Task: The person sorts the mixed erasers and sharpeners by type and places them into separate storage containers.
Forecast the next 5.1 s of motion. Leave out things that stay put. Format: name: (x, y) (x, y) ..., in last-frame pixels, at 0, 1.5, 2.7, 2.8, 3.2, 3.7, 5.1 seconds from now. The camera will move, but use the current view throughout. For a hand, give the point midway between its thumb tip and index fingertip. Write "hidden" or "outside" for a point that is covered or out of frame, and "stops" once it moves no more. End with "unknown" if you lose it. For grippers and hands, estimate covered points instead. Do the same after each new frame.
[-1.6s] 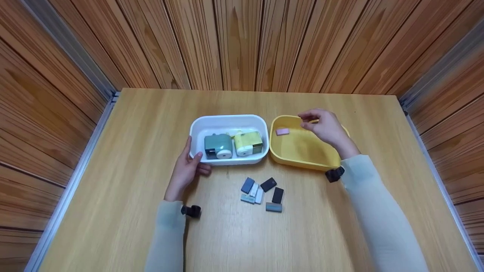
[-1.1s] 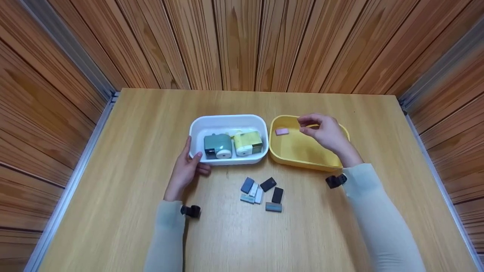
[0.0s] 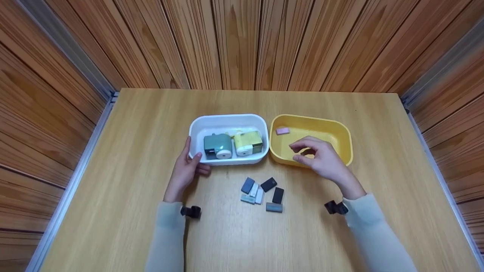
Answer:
black eraser: (278, 196) (278, 196) (282, 201) (282, 201) (283, 197) (286, 190) (297, 166)
right hand: (294, 153) (283, 191) (286, 201) (287, 200) (288, 197) (291, 190) (302, 168)

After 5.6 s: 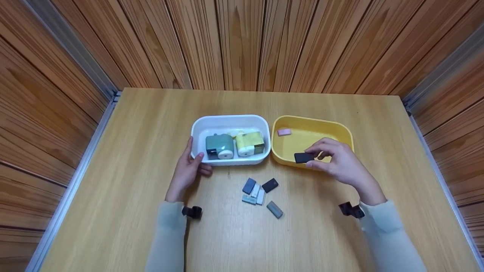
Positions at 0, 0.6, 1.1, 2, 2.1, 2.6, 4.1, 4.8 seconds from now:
black eraser: (304, 157) (306, 149) (306, 140) (305, 123) (305, 122) (307, 119) (306, 134) (306, 134)
right hand: (308, 160) (311, 151) (311, 141) (311, 125) (311, 123) (313, 120) (316, 128) (318, 129)

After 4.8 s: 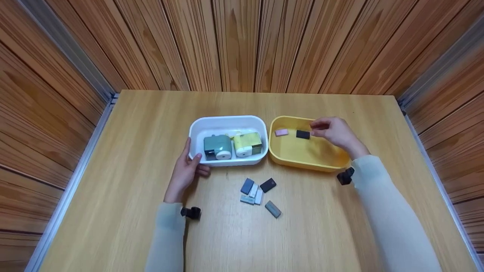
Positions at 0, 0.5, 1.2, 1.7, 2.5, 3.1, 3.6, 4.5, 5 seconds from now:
right hand: (315, 129) (313, 131) (309, 139) (302, 151) (290, 180) (280, 197) (274, 209) stops

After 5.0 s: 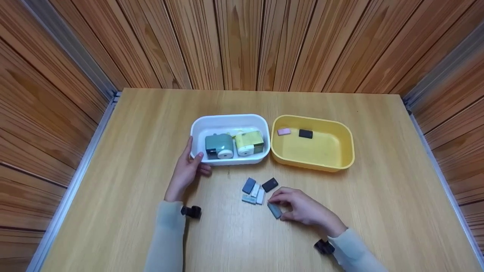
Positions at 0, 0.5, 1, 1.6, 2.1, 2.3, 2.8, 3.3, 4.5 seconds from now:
gray eraser: (275, 210) (275, 211) (275, 211) (279, 198) (286, 186) (289, 183) (297, 173) (305, 161) (314, 141)
right hand: (277, 211) (276, 210) (277, 211) (281, 198) (289, 186) (292, 184) (300, 174) (307, 162) (317, 143)

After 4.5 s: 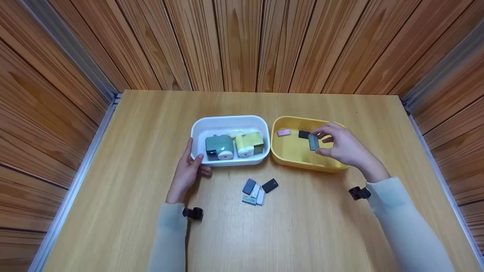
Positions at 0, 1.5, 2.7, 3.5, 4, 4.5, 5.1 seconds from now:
gray eraser: (313, 142) (327, 133) (336, 149) stops
right hand: (316, 144) (331, 133) (335, 132) (329, 138) (317, 147) (305, 160) (292, 173)

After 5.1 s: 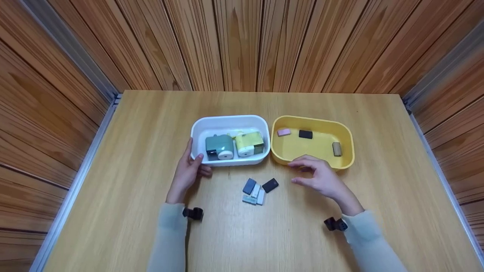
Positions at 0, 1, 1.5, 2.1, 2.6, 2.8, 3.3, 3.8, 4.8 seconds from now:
black eraser: (270, 185) (270, 185) (270, 186) (272, 189) (272, 188) (273, 189) (274, 182) (278, 178) (286, 161)
right hand: (292, 173) (278, 181) (277, 185) (278, 188) (278, 188) (279, 188) (281, 183) (283, 179) (291, 163)

